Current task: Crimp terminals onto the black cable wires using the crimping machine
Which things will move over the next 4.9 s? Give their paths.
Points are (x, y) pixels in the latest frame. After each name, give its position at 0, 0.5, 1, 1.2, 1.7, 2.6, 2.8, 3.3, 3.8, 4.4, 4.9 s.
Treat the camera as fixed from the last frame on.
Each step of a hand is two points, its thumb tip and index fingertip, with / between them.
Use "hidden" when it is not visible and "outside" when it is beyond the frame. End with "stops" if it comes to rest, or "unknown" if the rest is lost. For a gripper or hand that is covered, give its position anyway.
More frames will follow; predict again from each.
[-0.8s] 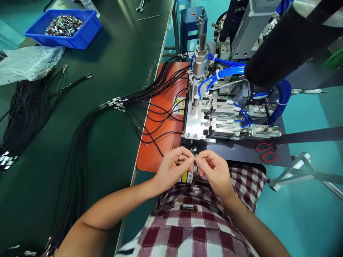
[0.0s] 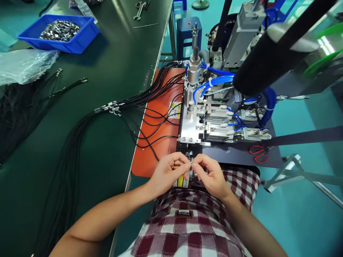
left hand: (192, 164)/(191, 168) (194, 163)/(192, 163) (190, 160)/(189, 164) (185, 157)/(190, 157) (182, 156)/(190, 152) stops
right hand: (192, 164)/(194, 170) (193, 161)/(193, 167) (193, 161)/(193, 167) (196, 155)/(197, 161) (195, 152)/(195, 156) stops

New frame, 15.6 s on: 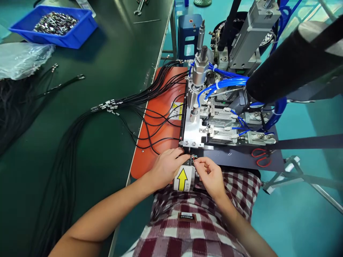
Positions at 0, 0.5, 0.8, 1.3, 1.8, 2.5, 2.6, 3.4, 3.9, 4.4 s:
right hand: (195, 161)/(195, 163) (197, 159)/(196, 161) (196, 157)/(197, 160) (200, 153)/(199, 159) (197, 151)/(198, 160) stops

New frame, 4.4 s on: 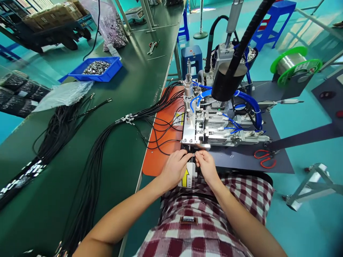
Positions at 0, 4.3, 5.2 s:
black cable bundle with stripped ends: hidden (14, 215) (81, 172)
left hand: (185, 161)/(193, 155) (18, 207)/(18, 200) (74, 226)/(73, 226)
right hand: (196, 151)/(197, 157) (118, 197)/(121, 188) unknown

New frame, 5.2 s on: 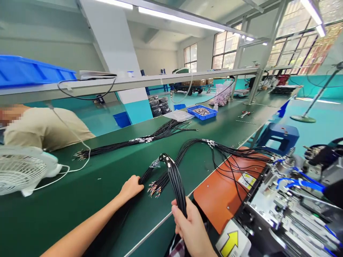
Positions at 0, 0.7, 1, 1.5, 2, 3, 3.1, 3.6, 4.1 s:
black cable bundle with stripped ends: (165, 159) (213, 155) (214, 155) (204, 153) (206, 149) (210, 154) (210, 154) (216, 156) (213, 157)
left hand: (141, 185)/(142, 184) (189, 158)/(187, 155) (193, 163)/(190, 156) (193, 158)/(192, 156) (214, 171)/(211, 170) (197, 203)/(200, 214) (199, 205)/(199, 212) (205, 203)/(213, 216) (210, 230)/(208, 233)

